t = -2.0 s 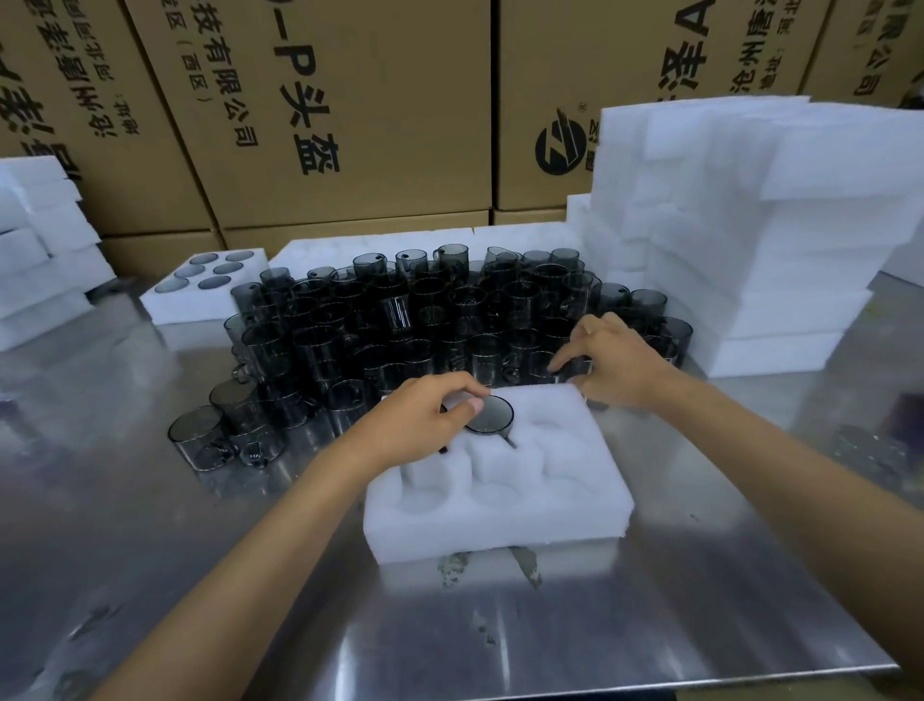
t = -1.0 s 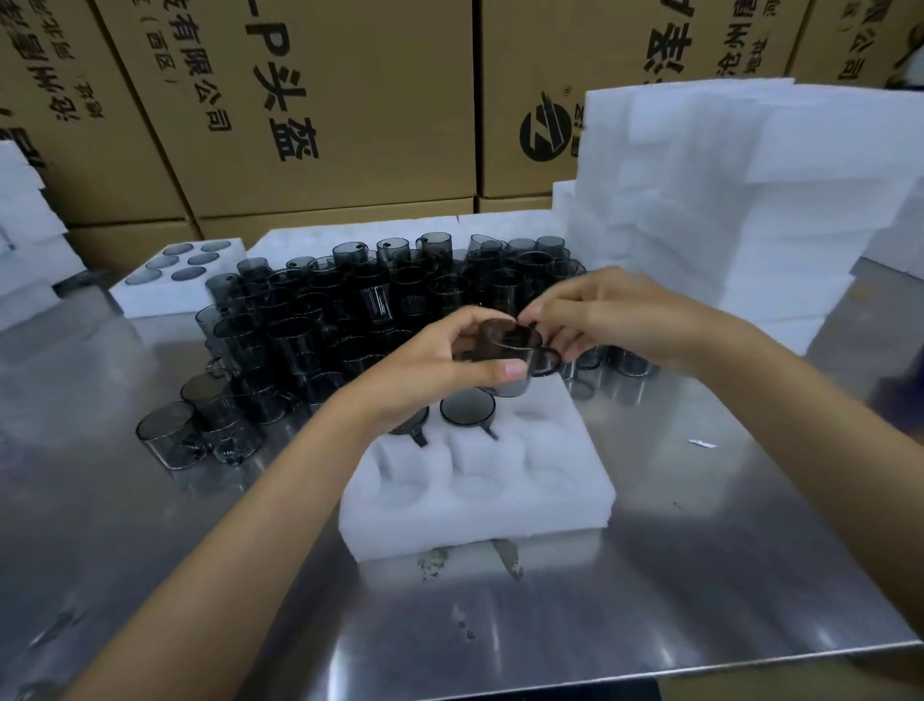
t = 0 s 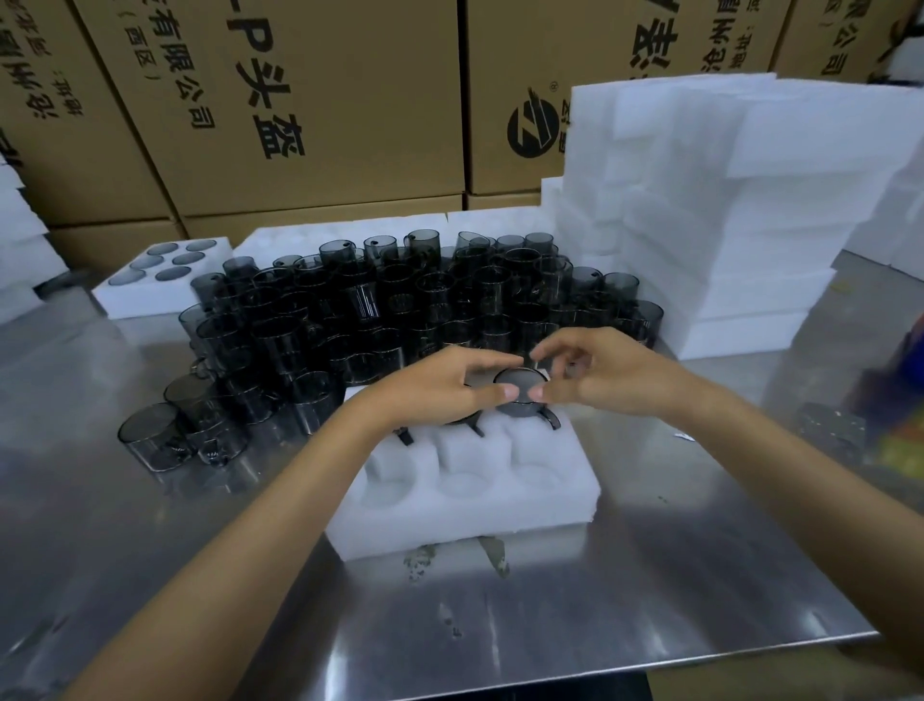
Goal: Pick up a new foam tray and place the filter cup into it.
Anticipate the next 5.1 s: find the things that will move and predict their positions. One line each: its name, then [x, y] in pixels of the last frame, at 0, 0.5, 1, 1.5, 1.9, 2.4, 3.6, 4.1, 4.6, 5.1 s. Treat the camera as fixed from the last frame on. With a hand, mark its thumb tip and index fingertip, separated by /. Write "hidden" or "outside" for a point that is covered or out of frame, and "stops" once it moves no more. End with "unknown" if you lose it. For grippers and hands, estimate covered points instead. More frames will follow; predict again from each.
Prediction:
smoky glass filter cup: hidden [460, 345] [458, 346] [448, 341] [427, 388] [363, 452] [379, 445] [381, 457] stops
left hand: [513, 389]/[522, 354] [494, 397]/[508, 375] [448, 350]/[450, 335] [438, 340]/[442, 337] [400, 388]/[411, 373] [354, 425]/[376, 403] [371, 413]/[385, 401] [378, 434]/[389, 423] [368, 430]/[381, 398] [266, 345]/[271, 318]
right hand: [528, 389]/[527, 366] [544, 409]/[520, 383] [512, 357]/[494, 354] [496, 338]/[490, 313] [404, 405]/[400, 358] [319, 488]/[386, 433] [397, 425]/[381, 411] [411, 475]/[396, 439] [409, 481]/[390, 450] [442, 368]/[446, 391]

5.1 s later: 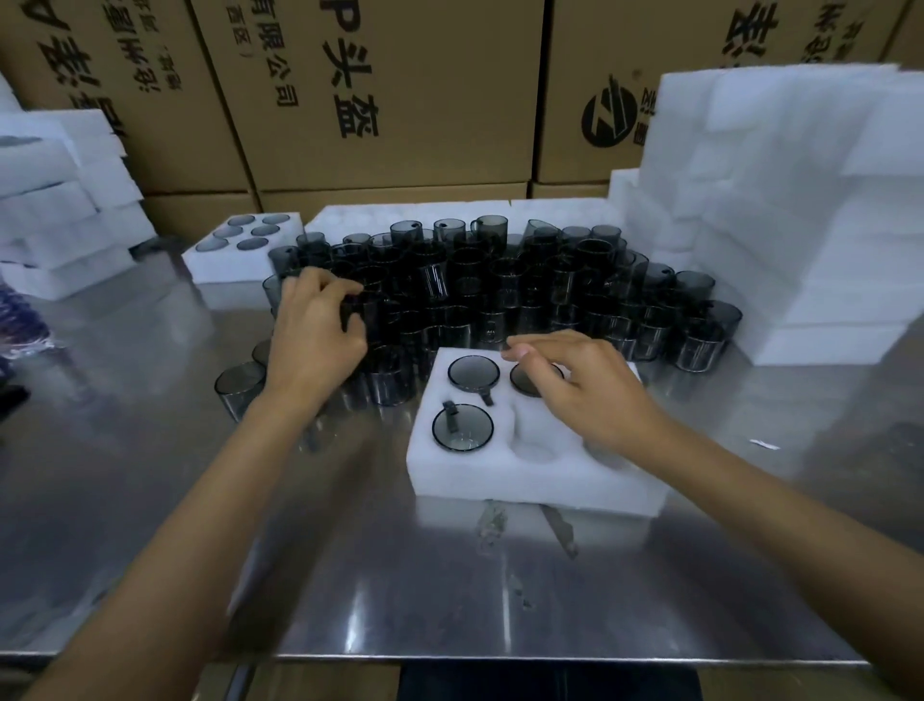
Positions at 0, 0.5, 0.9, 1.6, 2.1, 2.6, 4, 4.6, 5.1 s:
smoky glass filter cup: [351, 315] [375, 318] [527, 348] [536, 422] [533, 438] [544, 435] stops
smoky glass filter cup: hidden hidden hidden hidden hidden [358, 295] [614, 397] [617, 424] [610, 443]
left hand: [351, 316]/[355, 291] [385, 320]/[381, 312] [536, 333]/[512, 342] [525, 381]/[533, 387] [521, 408]/[518, 354] [369, 307]/[358, 271] [662, 417]/[611, 399] [648, 448]/[624, 386] [614, 443]/[615, 408]
right hand: [523, 351]/[520, 375] [543, 341]/[522, 342] [483, 381]/[502, 329] [526, 456]/[525, 374] [547, 493]/[531, 404] [591, 372]/[571, 349] [611, 446]/[597, 413] [633, 485]/[608, 409] [633, 447]/[603, 390]

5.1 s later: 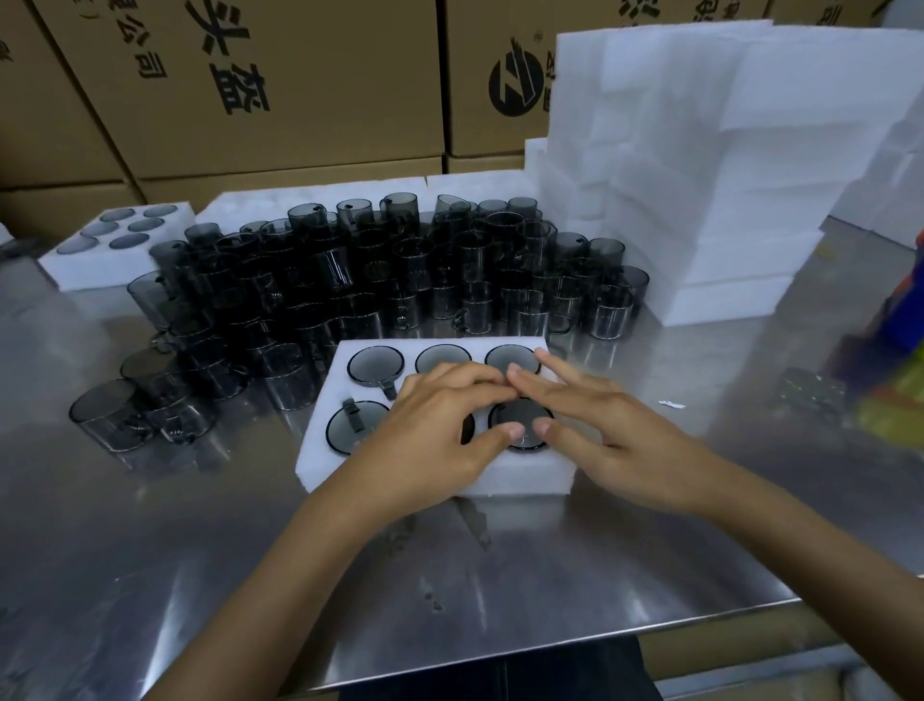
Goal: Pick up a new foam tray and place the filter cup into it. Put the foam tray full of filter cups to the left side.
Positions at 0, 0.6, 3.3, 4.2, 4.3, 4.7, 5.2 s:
white foam tray: [437, 419] [443, 418] [90, 209] [98, 213] stops
white foam tray: [780, 77] [780, 77] [780, 77] [780, 77] outside outside [447, 318]
left hand: [520, 423]/[523, 387] [375, 356]/[392, 335] [167, 180]/[147, 190] [699, 86]/outside [718, 83]/[718, 4] outside [370, 320]/[348, 279]
right hand: [539, 426]/[508, 369] [539, 403]/[532, 360] [388, 297]/[386, 276] [778, 77]/outside [772, 101]/[769, 43] [744, 69]/[716, 41] [606, 317]/[567, 345]

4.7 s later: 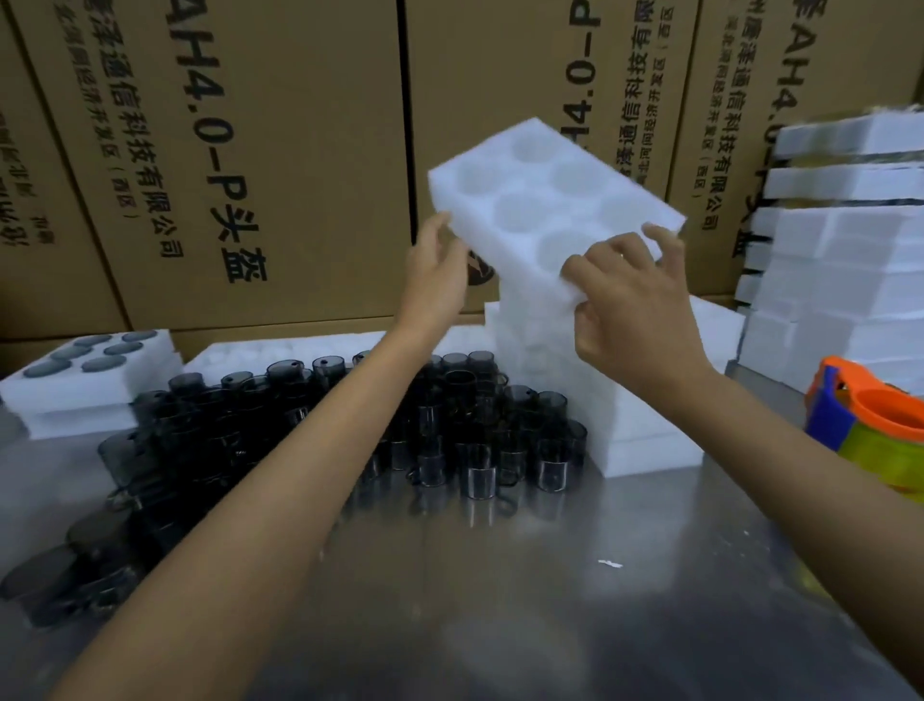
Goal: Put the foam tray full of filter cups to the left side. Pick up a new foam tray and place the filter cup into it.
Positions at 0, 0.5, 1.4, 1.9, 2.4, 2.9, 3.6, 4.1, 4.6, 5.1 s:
white foam tray: [553, 214] [430, 475] [421, 561] [417, 572] [388, 567] stops
smoky glass filter cup: hidden hidden [266, 498] [283, 473] [321, 491] [317, 497] [320, 500] [324, 504] [311, 517] [311, 517]
smoky glass filter cup: hidden hidden hidden hidden hidden hidden hidden [225, 531] [230, 541] [231, 496]
left hand: [460, 238]/[454, 211] [319, 488]/[306, 446] [286, 515]/[296, 492] [280, 483]/[280, 481] [328, 492]/[321, 492] [336, 497]/[324, 486] [304, 504]/[328, 462] [307, 523]/[329, 481] [235, 555]/[229, 545] [232, 476]/[220, 495]
right hand: [607, 302]/[586, 283] [532, 482]/[497, 510] [450, 507]/[444, 529] [462, 511]/[464, 540] [411, 460]/[401, 458] [374, 492]/[376, 477] [338, 483]/[341, 466] [336, 500]/[341, 479] [326, 512]/[328, 487] [339, 493]/[332, 473]

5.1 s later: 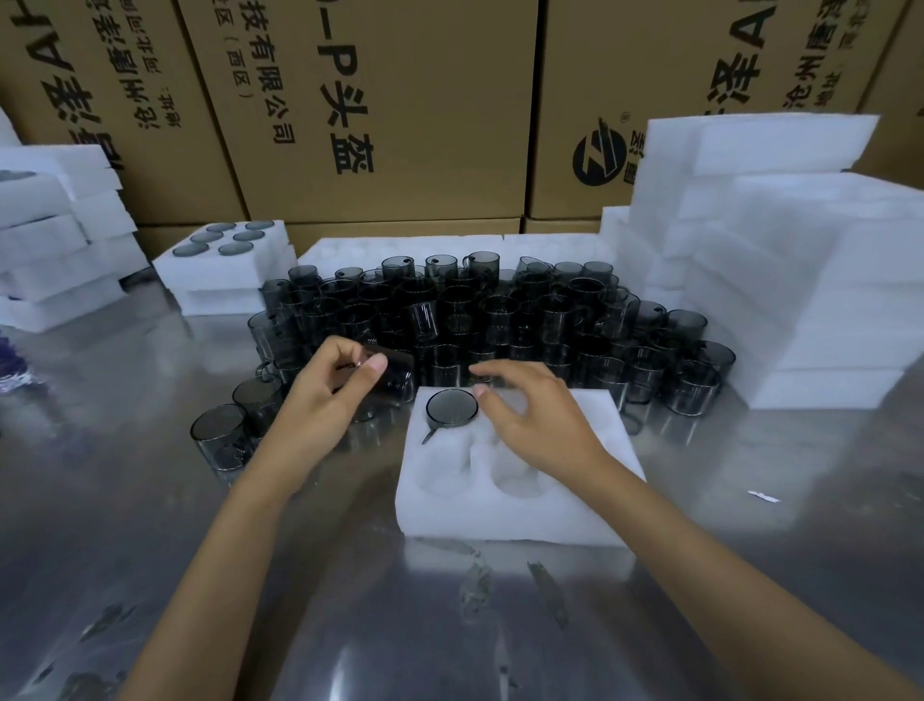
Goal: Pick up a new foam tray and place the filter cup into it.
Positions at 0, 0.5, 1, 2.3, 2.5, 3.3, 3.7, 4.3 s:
smoky glass filter cup: [384, 376] [517, 375] [517, 395] [526, 407] stops
smoky glass filter cup: hidden hidden [425, 313] [424, 314] [421, 314] [580, 350] [586, 399] [580, 410]
left hand: [384, 357]/[371, 375] [519, 328]/[518, 344] [500, 385]/[500, 362] [418, 317]/[414, 293] [419, 321]/[420, 310] [588, 343]/[574, 355] [561, 395]/[582, 380] [565, 424]/[574, 385]
right hand: [477, 387]/[468, 367] [512, 384]/[513, 343] [521, 418]/[516, 363] [523, 434]/[527, 378] [521, 434]/[527, 377] [552, 376]/[577, 328] [579, 413]/[581, 377] [592, 424]/[571, 379]

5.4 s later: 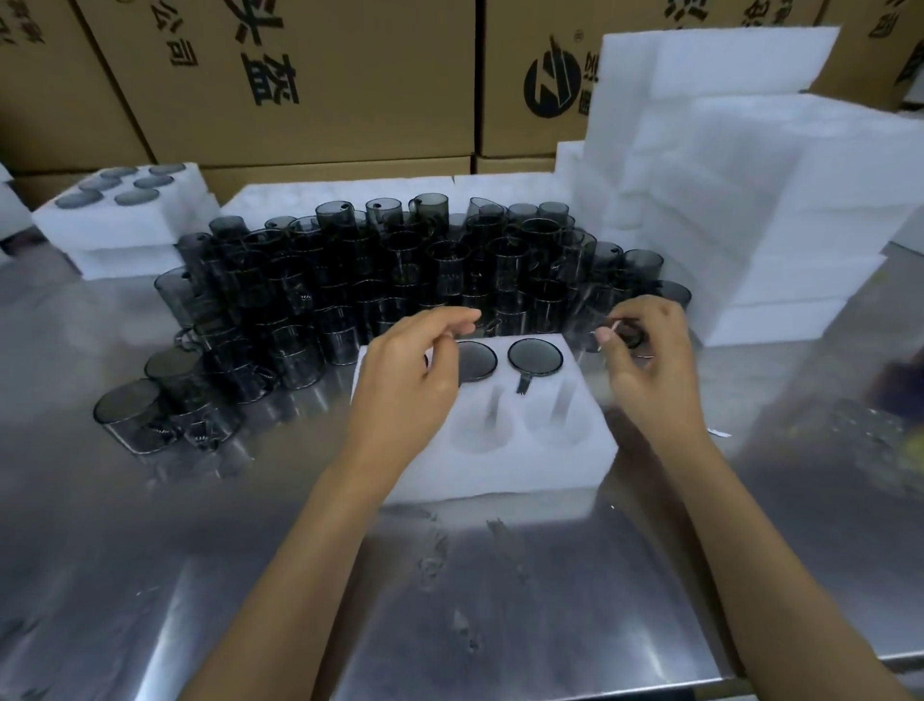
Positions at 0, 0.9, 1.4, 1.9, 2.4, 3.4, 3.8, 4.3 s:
smoky glass filter cup: [595, 321] [573, 397] [563, 409] [563, 414] [562, 416] [562, 416] [562, 416] hidden
smoky glass filter cup: hidden hidden [514, 266] [514, 266] [508, 272] [472, 394] [482, 409] [476, 416]
left hand: [439, 337]/[476, 309] [588, 436]/[561, 367] [567, 400]/[559, 349] [560, 412]/[563, 367] [511, 275]/[514, 245] [506, 424]/[507, 344] [512, 442]/[508, 361] [484, 441]/[500, 367]
right hand: [605, 335]/[607, 323] [574, 383]/[550, 348] [566, 388]/[558, 324] [567, 398]/[553, 345] [583, 329]/[566, 343] [588, 344]/[570, 341] [538, 353]/[517, 331] [523, 446]/[498, 402]

